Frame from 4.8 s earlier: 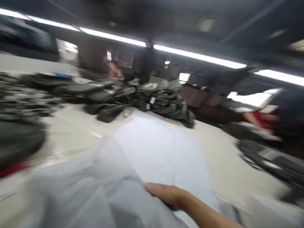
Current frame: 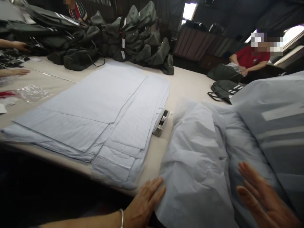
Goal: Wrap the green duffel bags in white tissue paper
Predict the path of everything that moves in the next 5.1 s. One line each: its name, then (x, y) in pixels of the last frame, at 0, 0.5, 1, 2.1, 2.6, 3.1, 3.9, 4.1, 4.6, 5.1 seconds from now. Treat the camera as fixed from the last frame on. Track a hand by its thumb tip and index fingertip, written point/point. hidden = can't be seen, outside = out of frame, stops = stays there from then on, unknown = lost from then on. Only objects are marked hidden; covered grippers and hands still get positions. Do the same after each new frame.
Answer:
green duffel bag wrapped in white tissue: (197, 165) (193, 172) (191, 156) (192, 137) (169, 115) stops
white tissue wrapping sheet: (88, 100) (88, 100) (88, 100) (88, 100) (88, 100) (76, 93) (75, 90) (79, 91) (83, 89) (68, 104)
left hand: outside/(165, 185) outside (165, 207)/(164, 200) (172, 154)/(172, 158) unknown

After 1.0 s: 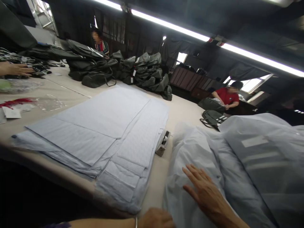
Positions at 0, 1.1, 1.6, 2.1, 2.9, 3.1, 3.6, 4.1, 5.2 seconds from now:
green duffel bag wrapped in white tissue: (195, 174) (194, 156) (173, 136) stops
white tissue wrapping sheet: (97, 119) (97, 119) (97, 119) (96, 108) (95, 105) (98, 106) (100, 105) (86, 117) (101, 113)
left hand: outside/(173, 221) (180, 170)/(178, 176) unknown
right hand: (185, 186)/(182, 170) (191, 173)/(182, 164) unknown

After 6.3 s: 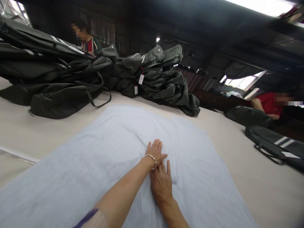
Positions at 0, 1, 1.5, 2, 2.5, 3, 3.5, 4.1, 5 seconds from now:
white tissue wrapping sheet: (121, 171) (129, 166) (125, 167) (118, 169) (115, 168) (111, 169) (110, 167) (112, 168) (102, 177)
left hand: (165, 153)/(162, 142) (160, 144)/(158, 145) (153, 136)/(152, 140) (151, 140)/(149, 143) (151, 138)/(148, 141) (140, 132)/(137, 135) (140, 130)/(140, 132) (156, 161)/(153, 146) (136, 197)/(127, 185)
right hand: (152, 169)/(152, 157) (197, 169)/(195, 165) (213, 163)/(206, 163) (172, 176)/(170, 168) (165, 158)/(163, 151) (176, 153)/(179, 152) (184, 143)/(183, 144) (158, 162)/(162, 150) (151, 208)/(164, 195)

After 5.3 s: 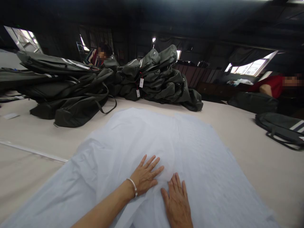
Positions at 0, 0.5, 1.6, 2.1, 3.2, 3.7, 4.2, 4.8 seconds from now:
white tissue wrapping sheet: (121, 171) (122, 170) (123, 163) (122, 165) (123, 164) stops
left hand: (158, 183)/(164, 166) (159, 172)/(155, 154) (159, 174)/(154, 155) (157, 181)/(151, 159) (157, 165)/(161, 157) (159, 166)/(163, 157) (164, 167)/(165, 159) (166, 169)/(168, 160)
right hand: (162, 188)/(168, 177) (163, 199)/(173, 186) (181, 134)/(182, 136) (164, 168)/(166, 154) (172, 164)/(174, 155) (168, 166)/(169, 157) (168, 169)/(168, 159) (171, 169)/(169, 161)

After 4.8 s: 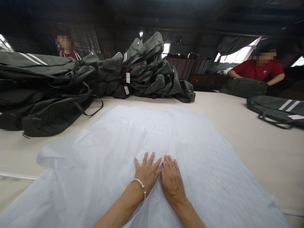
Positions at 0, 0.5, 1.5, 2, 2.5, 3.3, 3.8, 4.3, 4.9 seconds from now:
white tissue wrapping sheet: (112, 170) (111, 170) (109, 170) (124, 167) hidden hidden (113, 195) (111, 185) (113, 176)
right hand: (164, 169)/(162, 160) (162, 154)/(162, 145) (163, 154)/(163, 146) unknown

